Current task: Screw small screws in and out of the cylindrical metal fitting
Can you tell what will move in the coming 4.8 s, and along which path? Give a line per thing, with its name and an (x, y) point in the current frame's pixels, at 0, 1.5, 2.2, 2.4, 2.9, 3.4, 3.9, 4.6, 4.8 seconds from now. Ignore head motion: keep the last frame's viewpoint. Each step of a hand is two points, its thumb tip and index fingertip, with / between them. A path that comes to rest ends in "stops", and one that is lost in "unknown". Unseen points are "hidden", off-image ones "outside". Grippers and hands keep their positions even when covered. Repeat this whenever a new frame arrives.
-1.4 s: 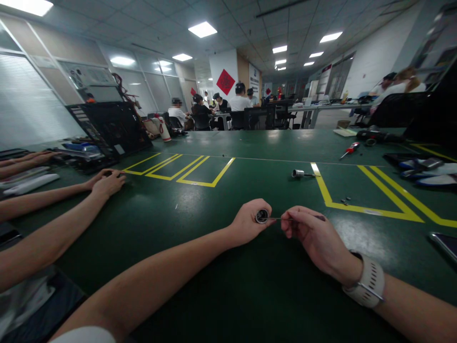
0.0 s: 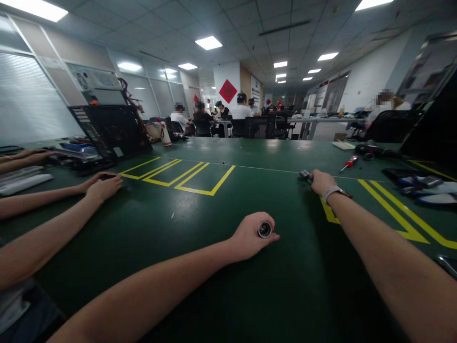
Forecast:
dark cylindrical metal fitting with long shaft: (264, 230) (266, 232) (266, 233) (267, 233) (268, 232) (256, 219) stops
purple-handled screwdriver: hidden (365, 198) (362, 200) (363, 188) (327, 178) (294, 231) (293, 227) (296, 233) (297, 233)
short cup-shaped metal fitting: hidden (357, 215) (355, 213) (343, 209) stops
left hand: (279, 240)/(271, 233) (280, 242)/(272, 236) (280, 243)/(273, 237) (281, 244)/(274, 238) (280, 243)/(275, 237) (266, 225)/(263, 222) (266, 227)/(263, 225) (265, 225)/(261, 222) (266, 226)/(261, 222)

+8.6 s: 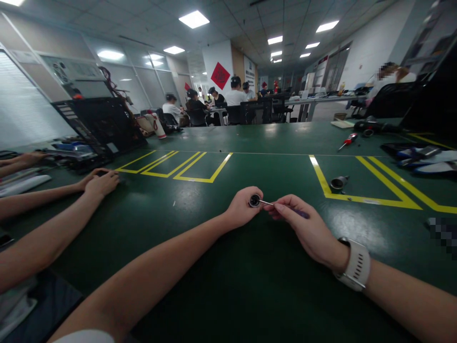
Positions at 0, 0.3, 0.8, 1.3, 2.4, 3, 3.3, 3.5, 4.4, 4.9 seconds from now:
left hand: (264, 205)/(261, 204) (266, 205)/(260, 202) (263, 203)/(259, 202) (264, 204)/(260, 203) (261, 201)/(258, 200) (260, 201)/(259, 202) (258, 201)/(259, 203) stops

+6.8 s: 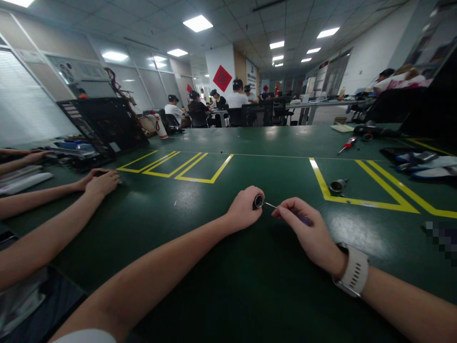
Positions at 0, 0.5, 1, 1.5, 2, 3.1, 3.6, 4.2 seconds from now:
purple-handled screwdriver: (292, 213) (289, 217) (288, 208) (291, 206) (293, 209) (287, 217) (282, 218) (288, 213)
right hand: (279, 209)/(275, 213) (275, 212)/(272, 217) (280, 202)/(277, 206) (286, 201)/(285, 207) (282, 204)/(280, 209) (274, 214)/(271, 218) (272, 218)/(265, 218) (277, 211)/(272, 215)

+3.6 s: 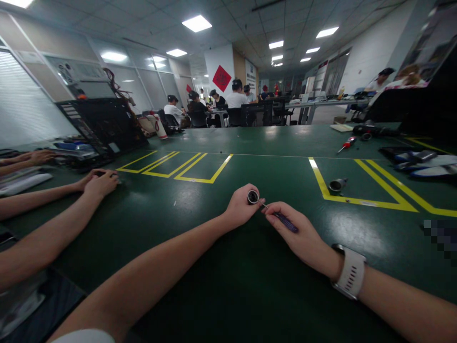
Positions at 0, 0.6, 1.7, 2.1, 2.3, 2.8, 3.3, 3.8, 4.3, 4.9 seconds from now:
purple-handled screwdriver: (281, 217) (286, 213) (283, 213) (290, 205) (295, 203) (281, 211) (278, 213) (268, 220) (278, 209) (280, 210)
left hand: (264, 201)/(258, 199) (254, 201)/(256, 198) (261, 204)/(262, 205) (257, 197)/(260, 197) (254, 195)/(258, 192) (249, 202)/(261, 196) (256, 205)/(263, 198) (255, 206)/(263, 199) (256, 204)/(263, 197) (254, 203)/(263, 195)
right hand: (271, 218)/(264, 218) (276, 211)/(271, 214) (274, 213)/(270, 211) (281, 204)/(277, 202) (285, 200)/(281, 196) (274, 213)/(269, 209) (271, 216)/(265, 211) (263, 225)/(259, 218) (272, 213)/(268, 208) (272, 212)/(269, 208)

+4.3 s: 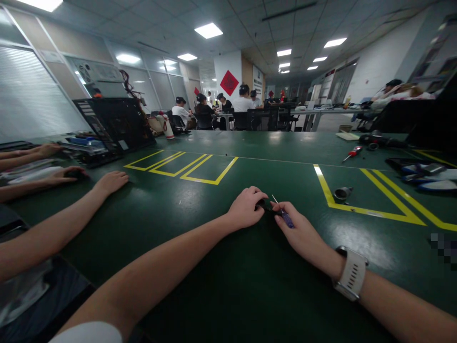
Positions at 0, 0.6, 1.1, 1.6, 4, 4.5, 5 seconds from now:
dark cylindrical metal fitting with long shaft: (266, 204) (264, 204) (263, 196) (257, 193) (312, 191) stops
purple-handled screwdriver: (283, 213) (285, 215) (276, 196) (264, 183) hidden hidden hidden
left hand: (261, 207)/(268, 200) (259, 206)/(268, 199) (254, 201)/(262, 190) (250, 193)/(253, 185) (256, 197)/(257, 190) stops
right hand: (277, 216)/(273, 212) (277, 216)/(274, 212) (266, 202)/(266, 194) (265, 199)/(261, 195) unknown

